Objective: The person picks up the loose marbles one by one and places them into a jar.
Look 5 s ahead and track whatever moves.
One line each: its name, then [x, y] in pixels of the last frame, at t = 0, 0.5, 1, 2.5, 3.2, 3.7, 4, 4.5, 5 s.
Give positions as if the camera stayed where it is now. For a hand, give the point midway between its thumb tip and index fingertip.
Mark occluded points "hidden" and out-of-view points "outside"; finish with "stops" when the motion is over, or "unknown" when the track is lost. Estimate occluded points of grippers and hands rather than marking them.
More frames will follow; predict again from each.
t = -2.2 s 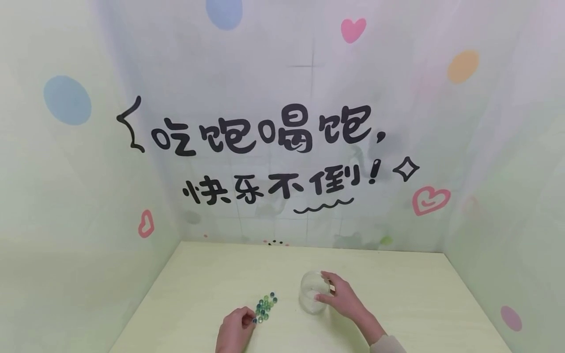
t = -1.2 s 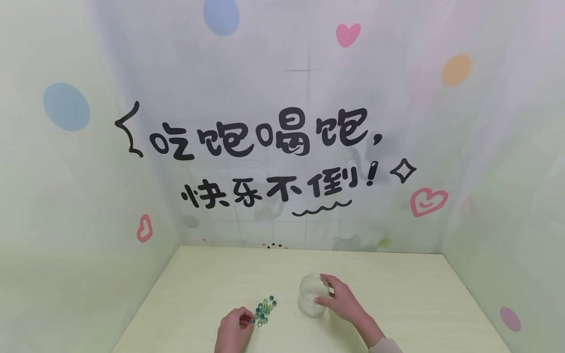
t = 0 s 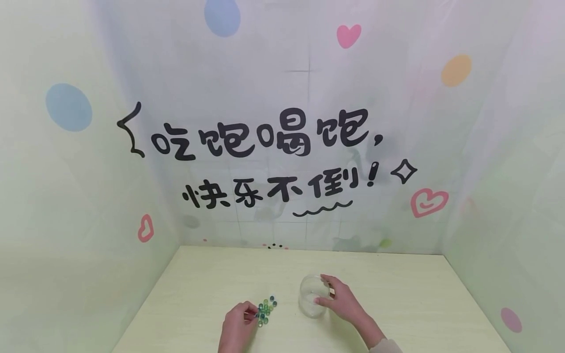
dark blue-green glass marble: [257, 316] [261, 312] [266, 308] [275, 299] [286, 292] [291, 289] [293, 286] [299, 284] [305, 283]
left hand: [250, 315] [255, 310] [259, 308] [269, 300] [278, 293] [284, 289] [287, 287] [292, 284] [297, 283]

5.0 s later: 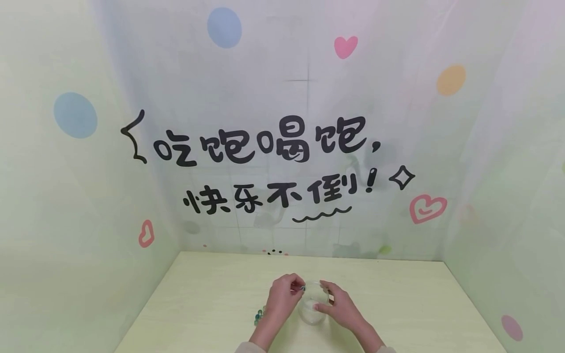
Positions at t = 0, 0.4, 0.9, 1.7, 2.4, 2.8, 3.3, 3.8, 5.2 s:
left hand: [296, 288] [300, 287] [303, 287] [306, 286] [299, 285] [294, 284] [291, 286] [287, 287] [264, 291]

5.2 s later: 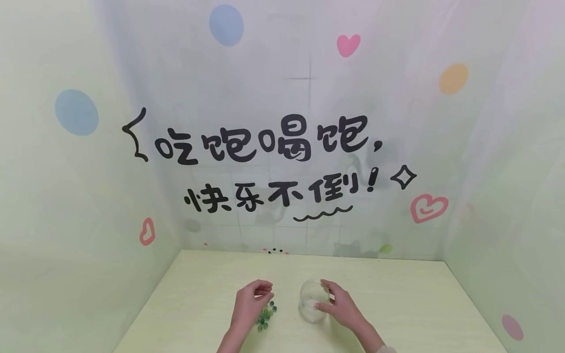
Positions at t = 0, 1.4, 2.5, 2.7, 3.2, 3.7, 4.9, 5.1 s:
left hand: [265, 289] [254, 313] [254, 323] [254, 325] stops

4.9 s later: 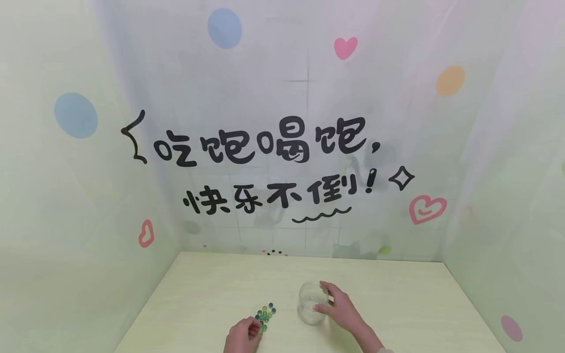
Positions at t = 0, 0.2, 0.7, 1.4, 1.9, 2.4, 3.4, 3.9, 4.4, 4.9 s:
pale green glass marble: [260, 329] [261, 329] [261, 329] [264, 325] [268, 320] [273, 314] [280, 305] [285, 296] [293, 291] [298, 290]
left hand: [254, 331] [254, 331] [254, 329] [256, 323] [261, 318] [266, 314] [273, 304] [278, 295] [286, 290] [291, 290]

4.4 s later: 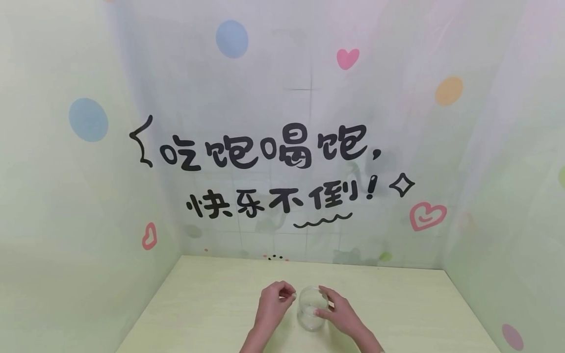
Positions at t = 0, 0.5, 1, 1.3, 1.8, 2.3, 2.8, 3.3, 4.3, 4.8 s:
pale green glass marble: [294, 295] [299, 294] [303, 294] [304, 294] [307, 294] hidden hidden hidden hidden hidden
left hand: [287, 294] [292, 294] [295, 294] [297, 294] [299, 294] [301, 294] [296, 294] [291, 295] [281, 299] [276, 301]

